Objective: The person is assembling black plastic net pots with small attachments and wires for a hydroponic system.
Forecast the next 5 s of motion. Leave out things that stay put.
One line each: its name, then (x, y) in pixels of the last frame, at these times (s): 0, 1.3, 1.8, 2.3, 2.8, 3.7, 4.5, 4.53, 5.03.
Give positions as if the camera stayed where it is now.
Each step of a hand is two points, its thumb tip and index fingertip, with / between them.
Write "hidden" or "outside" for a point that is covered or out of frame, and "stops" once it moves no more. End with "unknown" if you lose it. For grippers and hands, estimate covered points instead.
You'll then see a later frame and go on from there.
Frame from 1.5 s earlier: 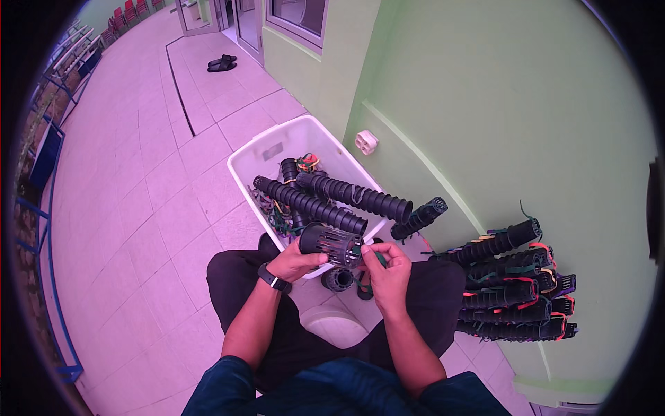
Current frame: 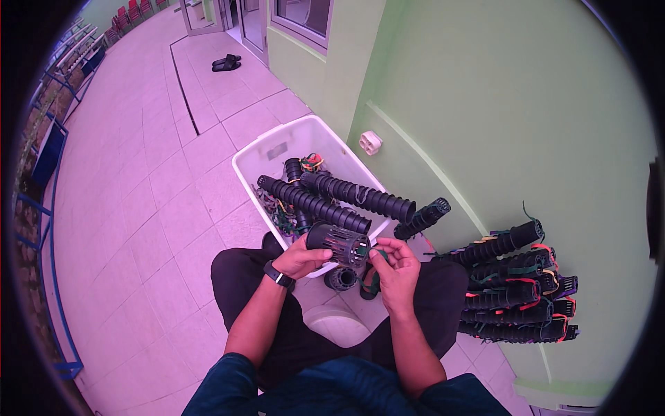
black slotted net pot: (338, 245) (335, 243) (343, 245) (333, 239) (332, 239) (373, 224) (418, 224) (425, 221) (437, 210)
green fabric wick strip: (379, 256) (373, 258) (381, 248) (371, 259) (358, 252) (364, 246) (394, 214) (401, 210) (433, 202)
left hand: (328, 253)/(340, 232) (325, 257)/(338, 232) (340, 257)/(350, 238) (323, 247)/(334, 225) (325, 249)/(333, 226) (356, 246)/(349, 243) (328, 212)/(329, 209) (329, 211)/(331, 206) (318, 217)/(320, 214)
right hand: (373, 252)/(378, 240) (362, 256)/(364, 247) (391, 238)/(383, 233) (376, 252)/(372, 248) (352, 249)/(347, 248) (355, 248)/(366, 242) (419, 230)/(442, 210) (425, 226)/(447, 209) (441, 208)/(455, 198)

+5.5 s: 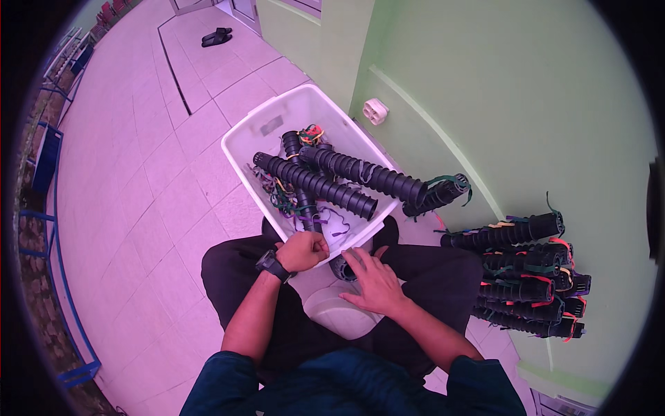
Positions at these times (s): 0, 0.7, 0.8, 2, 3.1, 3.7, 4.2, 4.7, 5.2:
black slotted net pot: (344, 268) (377, 278) (378, 279) (349, 205) (232, 133) (299, 135) (315, 136) stops
green fabric wick strip: hidden hidden hidden hidden (280, 176) (350, 133) (367, 140) (369, 138) (360, 135)
short stack of black net pots: (340, 266) (366, 275) (366, 275) (344, 265) stops
left hand: (325, 257)/(322, 253) (375, 290)/(369, 259) (374, 289)/(369, 259) (335, 255)/(322, 238) (229, 143)/(234, 136) (288, 143)/(295, 129) (306, 151)/(311, 134) stops
right hand: (347, 287)/(349, 253) (372, 292)/(386, 265) (374, 294)/(386, 266) (354, 220)/(371, 185) (284, 181)/(293, 186) (349, 136)/(346, 126) (350, 132)/(350, 128) (356, 133)/(358, 120) (352, 133)/(356, 120)

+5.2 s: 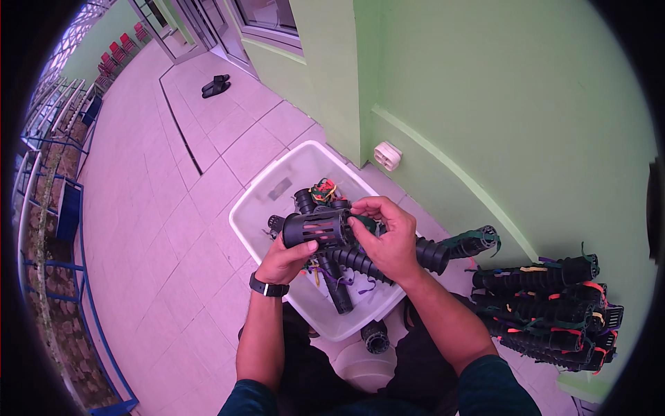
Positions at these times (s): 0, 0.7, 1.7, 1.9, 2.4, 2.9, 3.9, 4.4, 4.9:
black slotted net pot: (317, 230) (318, 232) (321, 226) (320, 226) (316, 225) (316, 223) (353, 212) (376, 198) (295, 202)
green fabric wick strip: (366, 223) (364, 226) (364, 227) (364, 224) (351, 231) (345, 226) (328, 209) (386, 167) (307, 176)
left hand: (314, 246)/(318, 217) (309, 244)/(317, 216) (308, 219)/(317, 212) (307, 222)/(317, 212) (303, 225)/(310, 211) (305, 222)/(310, 208) (281, 211)/(282, 214) (297, 216)/(293, 204) (303, 217)/(292, 197)
right hand: (356, 221)/(358, 206) (353, 235)/(358, 206) (380, 220)/(371, 216) (357, 230)/(354, 225) (341, 232)/(338, 230) (339, 233)/(333, 230) (346, 227)/(364, 189) (399, 193)/(405, 168) (357, 241)/(352, 217)

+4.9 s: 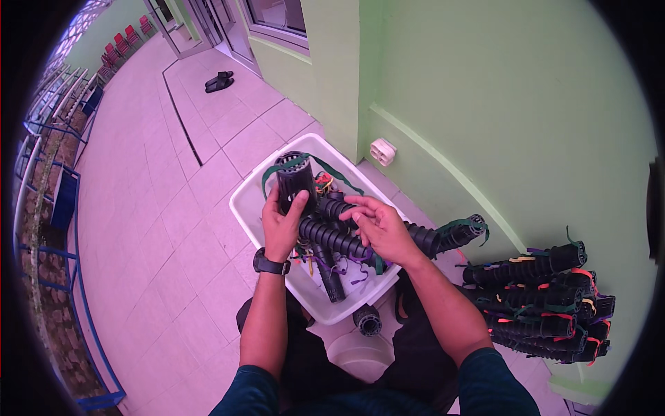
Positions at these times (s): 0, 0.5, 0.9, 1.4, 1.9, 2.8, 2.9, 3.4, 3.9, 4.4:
black slotted net pot: (296, 183) (359, 212) (484, 219) (475, 223) stops
green fabric wick strip: (309, 159) (344, 203) (482, 209) (479, 215) stops
black slotted net pot: (368, 322) (368, 322) (368, 322) (368, 322) (368, 322) (368, 322) (368, 322) (368, 322) (398, 328) (441, 328)
short stack of black net pots: (365, 317) (365, 317) (365, 317) (365, 317) (365, 317) (365, 317) (365, 317) (365, 317) (387, 327) (393, 321)
purple fabric wick strip: hidden hidden hidden hidden hidden (353, 255) (361, 257) (392, 328) hidden hidden
left hand: (304, 194)/(294, 178) (354, 237)/(340, 198) (343, 234)/(335, 208) (281, 207)/(274, 198) (247, 211)/(247, 206) (328, 253)/(328, 256) (329, 257)/(331, 260) (343, 295)/(340, 288) (394, 342)/(392, 303) (385, 337)/(391, 308)
right hand: (353, 218)/(349, 197) (357, 229)/(380, 177) (485, 224)/(505, 200) (432, 219)/(439, 196) (330, 268)/(334, 261) (382, 246)/(388, 264) (417, 242)/(419, 260) (366, 336)/(365, 309) (402, 318)/(415, 299) (445, 334)/(466, 303)

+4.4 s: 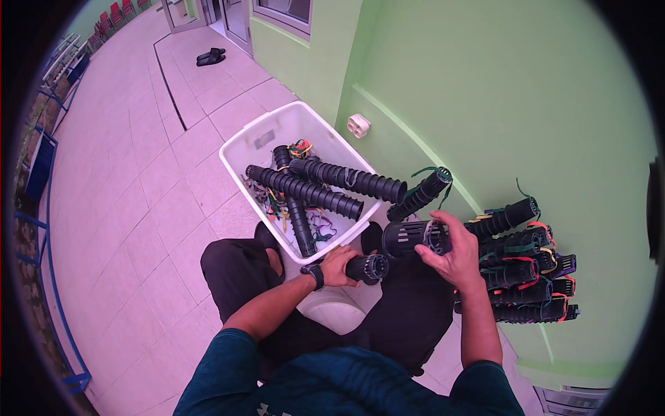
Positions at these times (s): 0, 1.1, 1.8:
black slotted net pot: (416, 238) (383, 235) (320, 190)
short stack of black net pots: (365, 268) (348, 266) (348, 266)
purple fabric wick strip: hidden (414, 254) (428, 266)
left hand: (356, 285)/(362, 257) (349, 248)/(359, 237) (305, 185)/(316, 176)
right hand: (419, 247)/(435, 217) (384, 248)/(409, 217) (431, 273)/(434, 261)

